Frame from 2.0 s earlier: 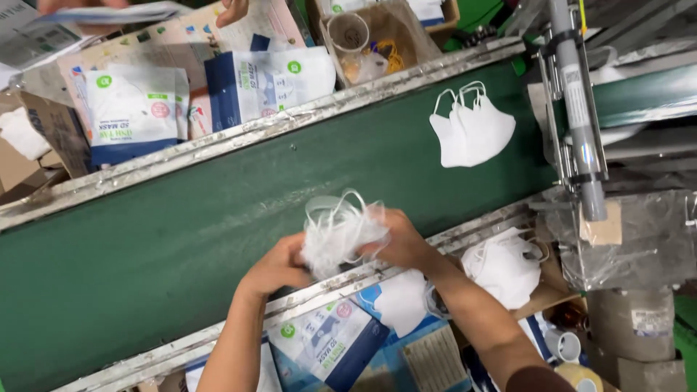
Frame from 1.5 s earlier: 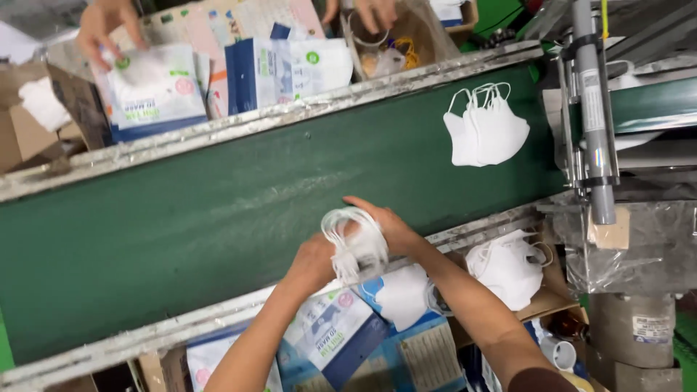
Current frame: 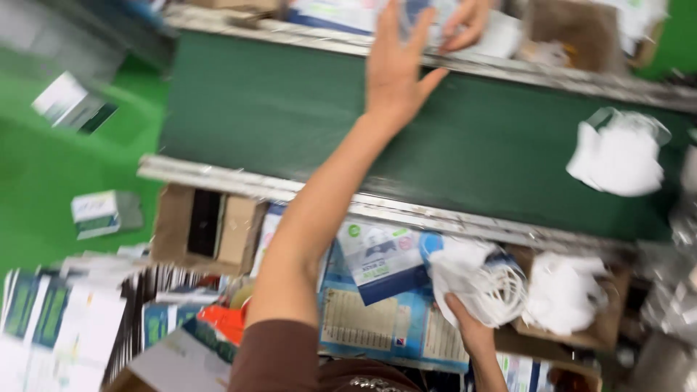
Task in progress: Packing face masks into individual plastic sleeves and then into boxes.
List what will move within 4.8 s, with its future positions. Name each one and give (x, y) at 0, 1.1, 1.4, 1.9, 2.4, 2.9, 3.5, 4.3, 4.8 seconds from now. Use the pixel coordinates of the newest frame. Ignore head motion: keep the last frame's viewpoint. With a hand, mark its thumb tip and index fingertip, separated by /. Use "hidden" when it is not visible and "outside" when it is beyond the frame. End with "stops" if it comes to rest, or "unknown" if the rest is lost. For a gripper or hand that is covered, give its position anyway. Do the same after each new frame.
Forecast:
stack of white masks: (479, 285) (412, 254) (400, 256) (400, 259) (400, 260) (398, 260) (402, 259) (469, 321) (466, 320)
clear plastic cup: (419, 19) outside outside outside outside outside outside hidden hidden
left hand: (439, 69)/(425, 13) (60, 263)/outside (58, 273)/outside (65, 265)/(4, 278) (65, 259)/(5, 270) (62, 257)/(5, 266) (62, 251)/(10, 263) (386, 286)/(390, 280) (391, 280)/(392, 275)
right hand: (445, 299)/(447, 288) (391, 274)/(395, 254) (381, 269)/(395, 246) (379, 271)/(397, 250) (377, 271)/(397, 252) (377, 270)/(395, 251) (383, 271)/(403, 254) (443, 323)/(452, 308) (440, 323)/(443, 309)

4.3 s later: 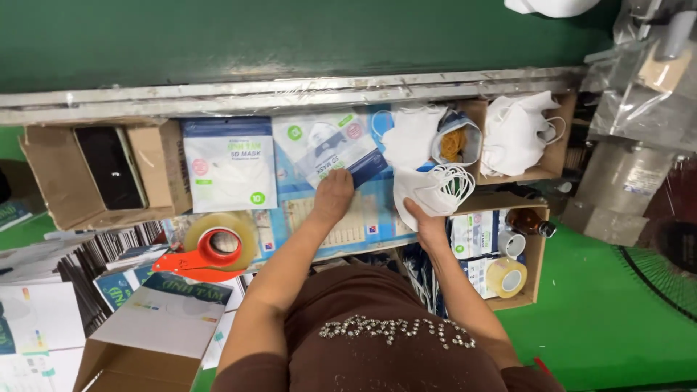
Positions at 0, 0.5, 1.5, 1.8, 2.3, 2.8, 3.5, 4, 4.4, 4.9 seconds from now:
stack of white masks: (430, 194) (427, 194) (375, 204) hidden hidden hidden hidden hidden hidden hidden
blue and white mask pouch: (330, 150) (332, 149) (339, 181) (345, 194) (367, 214) (369, 239) (318, 235) (253, 181) (238, 172) (232, 170)
left hand: (344, 186)/(346, 178) (347, 178)/(347, 173) (368, 203)/(356, 190) (375, 214)/(368, 196) (368, 215)/(357, 179) (384, 233)/(382, 216) (340, 205)/(333, 201) (173, 201)/(130, 197) (60, 219)/(31, 215) (14, 216)/outside
right hand: (406, 203)/(413, 187) (404, 204)/(404, 191) (377, 213)/(373, 196) (367, 214)/(368, 200) (395, 220)/(385, 206) (396, 235)/(397, 231) (364, 221)/(365, 211) (301, 168)/(303, 177) (276, 143)/(282, 140) (317, 140)/(322, 119)

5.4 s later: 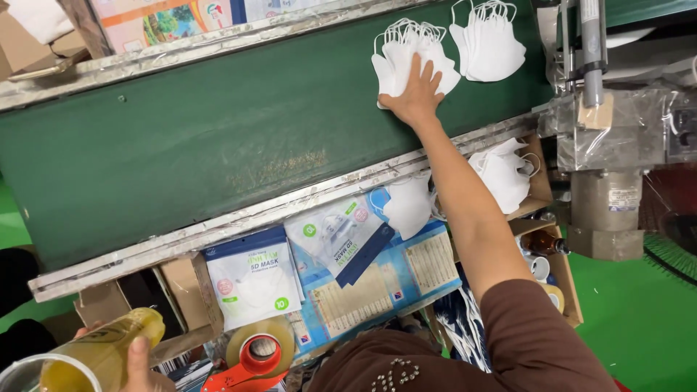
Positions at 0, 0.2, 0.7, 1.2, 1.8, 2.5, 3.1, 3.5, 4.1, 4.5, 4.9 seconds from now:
clear plastic cup: (87, 354) (115, 323) (141, 310) (178, 316) (141, 353) (129, 316) (162, 294) (170, 298) stops
stack of white masks: (414, 65) (418, 62) (372, 222) (352, 247) (354, 245) (355, 238) (355, 239) (362, 242) (386, 286) (378, 299) (372, 309)
left hand: (138, 338)/(78, 344) (161, 315)/(96, 314) (190, 294)/(100, 314) (232, 292)/(159, 292) (217, 305)/(141, 314) (181, 293)/(132, 293) (199, 282)/(143, 279) (193, 317)/(135, 318) (376, 310)/(375, 294) (377, 319)/(369, 300) (377, 327)/(363, 307)
right hand: (382, 101)/(416, 53) (399, 95)/(410, 58) (397, 227)/(391, 209) (367, 253)/(369, 230) (369, 249)/(370, 235) (370, 244)/(374, 228) (369, 246)/(374, 230) (379, 249)/(381, 232) (403, 294)/(400, 275) (391, 311)/(386, 288) (386, 320)/(384, 297)

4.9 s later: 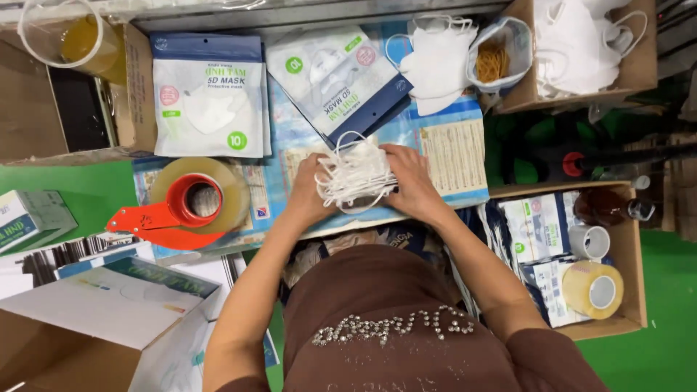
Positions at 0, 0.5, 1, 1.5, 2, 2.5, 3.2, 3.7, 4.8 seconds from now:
stack of white masks: (355, 174) (380, 218) (437, 132) (433, 134) (444, 131) hidden hidden hidden hidden
blue and white mask pouch: (338, 85) (338, 85) (334, 92) (334, 88) (358, 99) (399, 178) (382, 212) (266, 140) (206, 98)
stack of white masks: outside outside outside outside outside outside outside outside (350, 172)
left hand: (358, 208)/(345, 181) (369, 210)/(379, 191) (352, 109)/(348, 96) (364, 121)/(362, 117) (398, 134)/(395, 130) (422, 205)/(416, 184) (400, 188)/(398, 180) (247, 108)/(228, 85) (336, 159)/(334, 131)
right hand: (371, 196)/(375, 159) (373, 203)/(367, 170) (410, 144)/(406, 132) (407, 146)/(407, 128) (406, 147)/(405, 130) (408, 199)/(409, 183) (411, 203)/(411, 193) (319, 94)/(321, 84) (368, 169)/(369, 110)

